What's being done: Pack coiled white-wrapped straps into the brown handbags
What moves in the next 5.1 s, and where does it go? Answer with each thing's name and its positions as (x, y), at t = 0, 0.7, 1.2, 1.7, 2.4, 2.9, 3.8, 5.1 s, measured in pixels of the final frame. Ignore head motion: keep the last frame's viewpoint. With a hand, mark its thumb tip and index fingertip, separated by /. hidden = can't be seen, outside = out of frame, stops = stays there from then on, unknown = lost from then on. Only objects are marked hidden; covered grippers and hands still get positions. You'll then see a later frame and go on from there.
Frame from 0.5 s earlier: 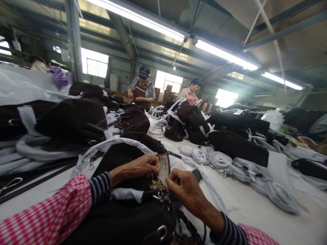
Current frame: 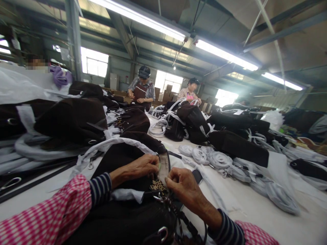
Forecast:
dark brown handbag with leopard charm: (130, 194) (130, 194) (130, 185) (132, 177) (134, 173) (131, 181) (133, 182) (130, 191)
coiled white-wrapped strap: (200, 156) (200, 156) (200, 156) (200, 156) (200, 156) (202, 156) (204, 182) (189, 179)
left hand: (159, 171)/(157, 170) (156, 176)/(158, 174) (160, 174)/(158, 177) (169, 171)/(165, 175) (169, 174)/(161, 177) (169, 174)/(161, 176) (169, 176)/(160, 178) (165, 176)/(159, 178)
right hand: (169, 182)/(171, 187) (164, 179)/(166, 186) (166, 181)/(167, 184) (164, 175)/(166, 175) (196, 153)/(197, 148) (204, 153)/(204, 144) (210, 177)/(209, 174) (179, 163)/(184, 166)

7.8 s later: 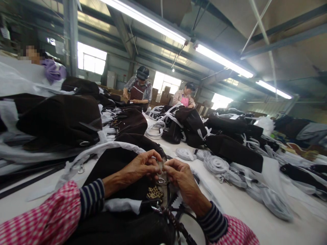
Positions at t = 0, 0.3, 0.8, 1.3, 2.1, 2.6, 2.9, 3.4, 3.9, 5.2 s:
left hand: (162, 169)/(161, 163) (163, 169)/(161, 164) (162, 168)/(160, 164) (163, 168)/(159, 163) (163, 170)/(158, 174) (161, 171)/(158, 175) (161, 168)/(158, 176) (153, 180)/(157, 178) (158, 189)/(147, 196) (144, 176)/(156, 173)
right hand: (163, 167)/(164, 170) (162, 167)/(163, 170) (161, 168)/(161, 170) (160, 168)/(161, 171) (161, 167)/(164, 171) (159, 169)/(162, 174) (167, 166)/(169, 169) (190, 187)/(189, 177) (190, 192)/(188, 177) (160, 184)/(157, 181)

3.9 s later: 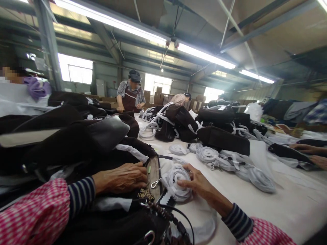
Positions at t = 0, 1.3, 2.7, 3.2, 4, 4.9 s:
coiled white-wrapped strap: (179, 182) (181, 175) (181, 175) (181, 175) (181, 175) (183, 183)
left hand: (148, 184)/(140, 192) (138, 175)/(149, 171) (147, 183)/(152, 176) (146, 184)/(151, 177) (147, 187)/(152, 171) (141, 184)/(145, 186)
right hand: (178, 182)/(178, 169) (154, 181)/(151, 178) (153, 181)/(149, 177) (154, 182)/(147, 182) (156, 161)/(155, 161) (179, 200)/(174, 179)

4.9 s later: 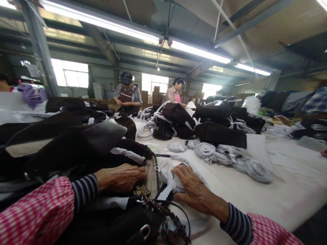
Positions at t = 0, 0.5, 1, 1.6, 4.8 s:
dark brown handbag with leopard charm: (115, 201) (115, 198) (114, 190) (113, 182) (101, 146)
coiled white-wrapped strap: (180, 178) (178, 178) (172, 177) hidden hidden
right hand: (176, 195)/(171, 175) (176, 194)/(172, 174) (168, 190)/(166, 184) (140, 168)/(147, 168) (119, 111)/(125, 106)

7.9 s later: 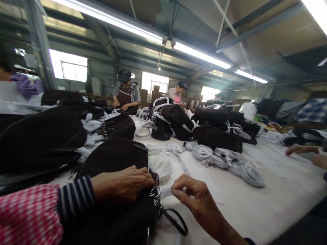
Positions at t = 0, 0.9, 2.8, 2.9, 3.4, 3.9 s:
dark brown handbag with leopard charm: (115, 194) (105, 200) (107, 196) (106, 196) (103, 201) (104, 197)
left hand: (135, 190)/(155, 190) (129, 108)/(130, 110) (136, 167)/(136, 169) (136, 167)/(135, 170) unknown
right hand: (173, 192)/(174, 200) (121, 198)/(113, 199) (153, 171)/(152, 168) (159, 166)/(157, 165) (135, 171)/(123, 158) (140, 183)/(147, 193)

